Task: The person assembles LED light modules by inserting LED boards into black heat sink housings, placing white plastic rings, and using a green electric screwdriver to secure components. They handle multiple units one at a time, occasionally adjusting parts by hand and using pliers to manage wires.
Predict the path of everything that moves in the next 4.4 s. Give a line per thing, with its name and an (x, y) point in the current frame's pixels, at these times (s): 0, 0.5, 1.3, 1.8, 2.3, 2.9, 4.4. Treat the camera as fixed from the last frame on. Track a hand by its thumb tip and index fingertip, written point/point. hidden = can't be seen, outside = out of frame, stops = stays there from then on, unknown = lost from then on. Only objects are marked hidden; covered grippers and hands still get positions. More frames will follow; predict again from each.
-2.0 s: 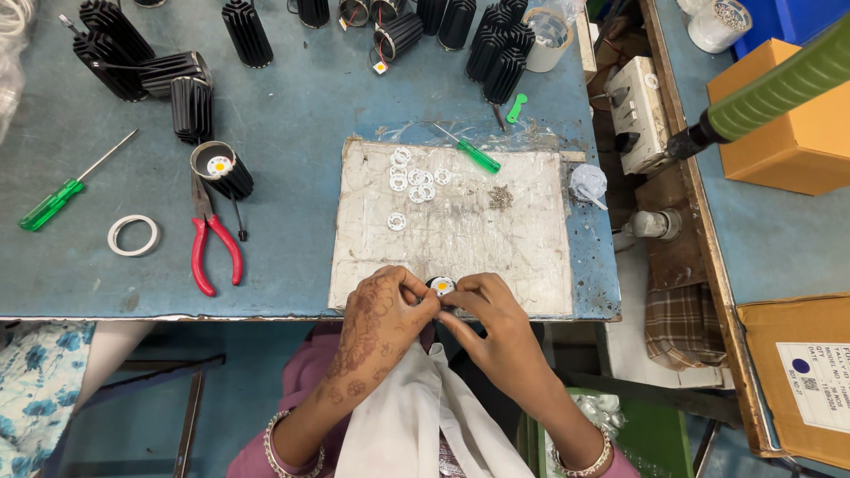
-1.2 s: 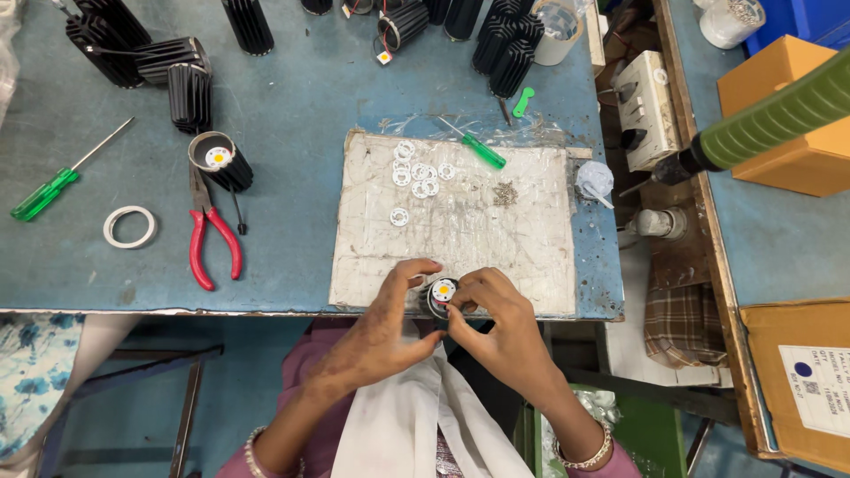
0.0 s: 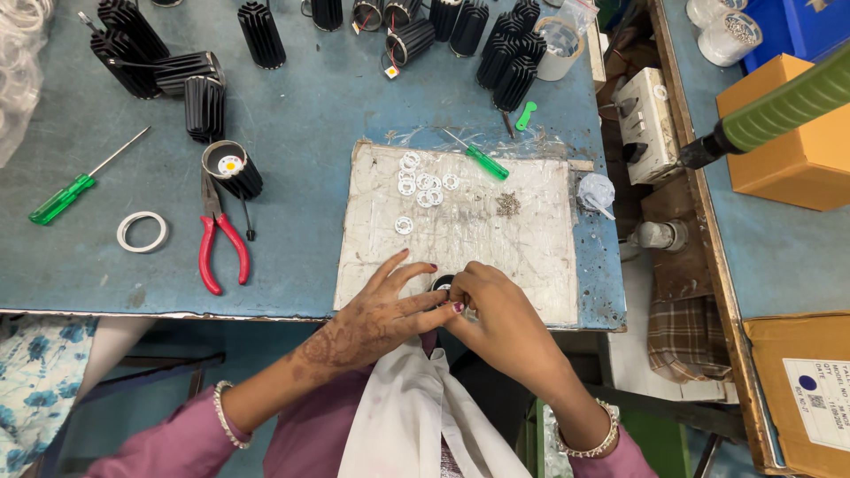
black finned heat sink housing: (446, 288) (446, 296) (445, 310) (443, 312) (444, 311) (463, 307) (448, 315)
round white LED board with yellow chip: (446, 289) (446, 296) (444, 308) (441, 310) (442, 309) (461, 306) (446, 312)
left hand: (427, 325)/(455, 311) (425, 326)/(464, 312) (423, 340)/(439, 320) (418, 342)/(439, 322) (419, 342)/(442, 320) (445, 338)/(464, 316) (405, 341)/(443, 306)
right hand: (446, 315)/(457, 303) (491, 316)/(487, 303) (423, 348)/(425, 351) (419, 350)/(425, 356) (421, 348)/(424, 350) (420, 413)/(410, 395) (430, 346)/(447, 292)

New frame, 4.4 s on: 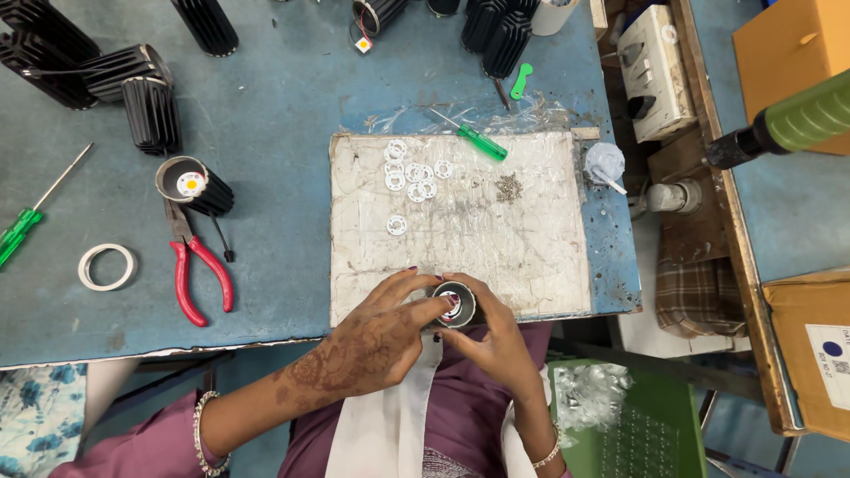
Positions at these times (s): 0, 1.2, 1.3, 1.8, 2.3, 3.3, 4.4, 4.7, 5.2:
left hand: (411, 336)/(447, 301) (421, 328)/(463, 302) (422, 322)/(462, 297) (428, 318)/(469, 300) (441, 318)/(461, 295) (442, 317)/(450, 298) (426, 343)/(435, 311) (423, 334)/(438, 312) (435, 343)/(437, 311)
right hand: (437, 334)/(449, 278) (447, 336)/(444, 283) (459, 327)/(444, 281) (460, 299)/(446, 281) (467, 320)/(453, 268) (434, 333)/(438, 279) (429, 335)/(429, 288) (429, 336)/(433, 289) (434, 338)/(441, 287)

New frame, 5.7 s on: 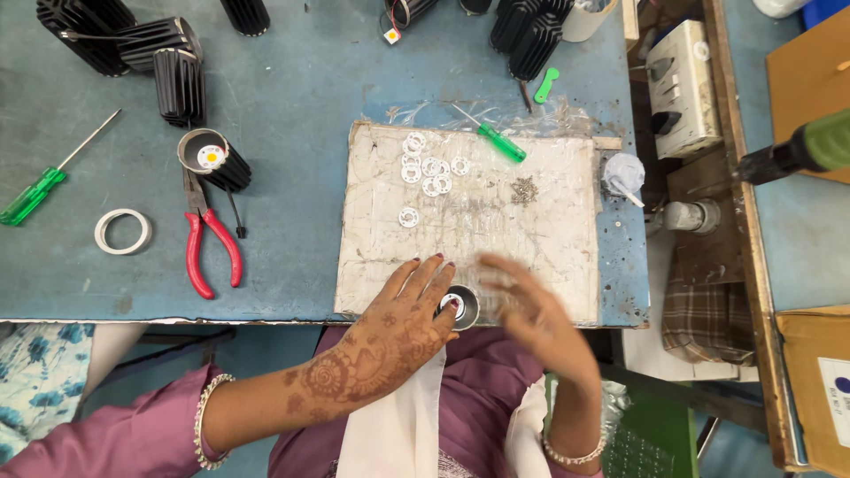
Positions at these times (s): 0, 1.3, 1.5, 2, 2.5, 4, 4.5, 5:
black finned heat sink housing: (458, 308) (458, 307) (458, 306) (461, 302) (461, 303) (461, 312) (466, 306) (477, 301)
round white LED board with yellow chip: (453, 307) (454, 304) (454, 303) (457, 300) (456, 301) (457, 308) (463, 305) (474, 299)
green electric screwdriver: (821, 143) (821, 143) (821, 143) (821, 143) (821, 143) (821, 143) (841, 157) (831, 180)
left hand: (450, 340)/(448, 302) (447, 338)/(451, 301) (448, 337)/(451, 299) (451, 333)/(453, 298) (450, 335)/(454, 299) (439, 346)/(452, 310) (453, 337)/(457, 302) (476, 353)/(464, 298)
right hand: (499, 315)/(486, 261) (630, 190)/(627, 185) (654, 179)/(654, 171) (698, 192)/(703, 194) (680, 222)/(697, 207) (432, 338)/(416, 346) outside outside

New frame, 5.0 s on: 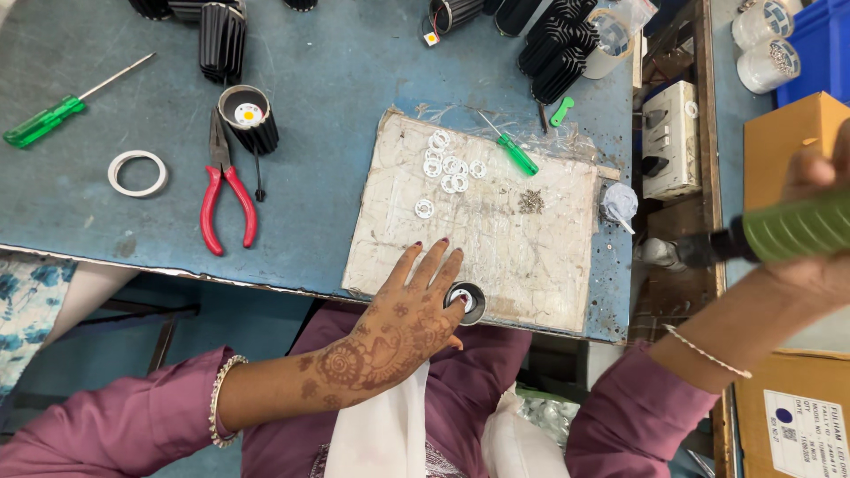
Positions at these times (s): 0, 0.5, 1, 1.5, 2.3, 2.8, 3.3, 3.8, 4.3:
green electric screwdriver: (800, 228) (706, 292) (675, 279) (663, 270) (681, 270) (661, 252) (665, 245) (678, 262) (684, 253)
left hand: (457, 354)/(453, 299) (446, 325)/(456, 299) (442, 321)/(455, 300) (446, 327)/(458, 305) (444, 319)/(456, 302) (446, 321)/(460, 301) (444, 317)/(458, 299) (451, 318)/(461, 299) (451, 318)/(460, 299)
right hand: outside (846, 409)/(665, 295) (783, 381)/(616, 285) (766, 394)/(608, 284) (714, 357)/(591, 260) (670, 345)/(565, 245) (671, 320)/(557, 233) (672, 342)/(565, 245) (683, 333)/(565, 240)

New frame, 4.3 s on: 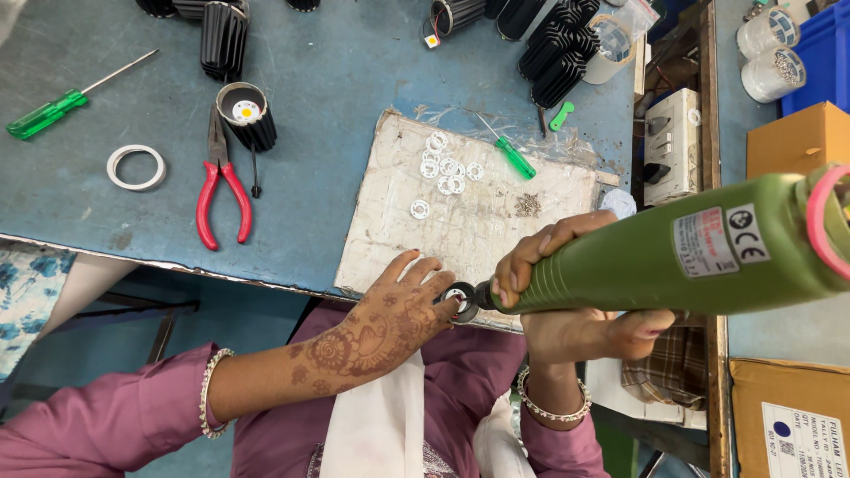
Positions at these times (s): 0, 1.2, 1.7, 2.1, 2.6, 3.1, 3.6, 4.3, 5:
green electric screwdriver: (664, 255) (656, 261) (673, 272) (668, 268) (646, 240) (644, 219) (606, 198) (718, 234) (737, 251)
left hand: (447, 320)/(457, 302) (439, 322)/(450, 303) (441, 322)/(452, 299) (436, 317)/(450, 294) (435, 313)/(449, 289) (439, 308)/(452, 285) (437, 310)/(451, 288) (446, 316)/(455, 289) (453, 334)/(462, 260)
right hand: (674, 340)/(561, 244) (658, 343)/(558, 249) (664, 355)/(564, 251) (663, 352)/(563, 250) (647, 313)/(551, 233) (662, 292)/(553, 218) (599, 271)/(525, 211) (758, 314)/(600, 238) (795, 349)/(630, 262)

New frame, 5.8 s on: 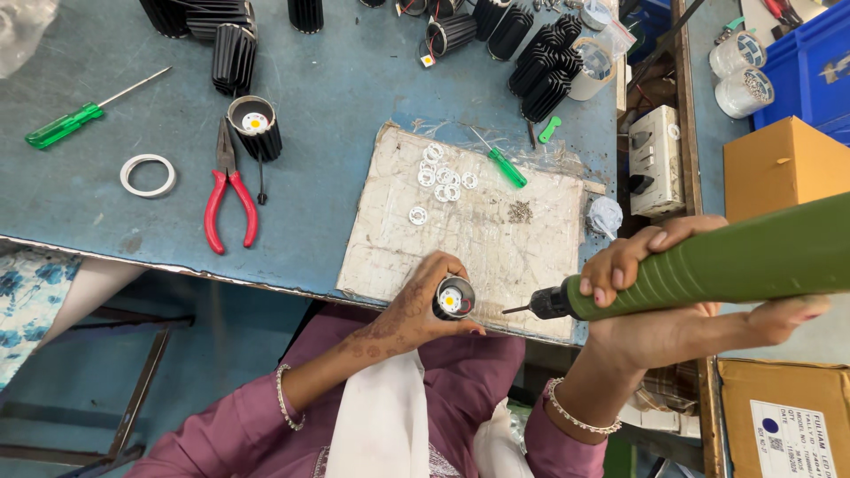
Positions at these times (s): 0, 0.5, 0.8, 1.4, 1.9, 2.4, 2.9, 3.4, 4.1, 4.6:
black finned heat sink housing: (453, 297) (454, 261) (467, 269) (471, 289) (453, 281) (438, 274) (472, 288) stops
round white LED board with yellow chip: (450, 300) (454, 266) (465, 270) (471, 290) (453, 283) (440, 277) (472, 289) stops
green electric screwdriver: (733, 258) (736, 260) (732, 254) (648, 184) (678, 189) (733, 234) (736, 244) (743, 272) (734, 279) (738, 282)
left hand: (480, 333)/(464, 280) (459, 306)/(463, 238) (479, 288)/(475, 241) (489, 316)/(488, 267) (463, 317)/(463, 252) (458, 310)/(457, 238) (484, 318)/(493, 261) (482, 327)/(486, 244) (487, 330)/(489, 308) (487, 328)/(493, 318)
right hand: (814, 337)/(661, 264) (817, 336)/(670, 265) (794, 325)/(669, 250) (659, 223)/(606, 176) (695, 237)/(630, 182) (783, 298)/(656, 234) (807, 318)/(663, 254) (835, 352)/(684, 269) (838, 370)/(664, 284) (849, 374)/(676, 288)

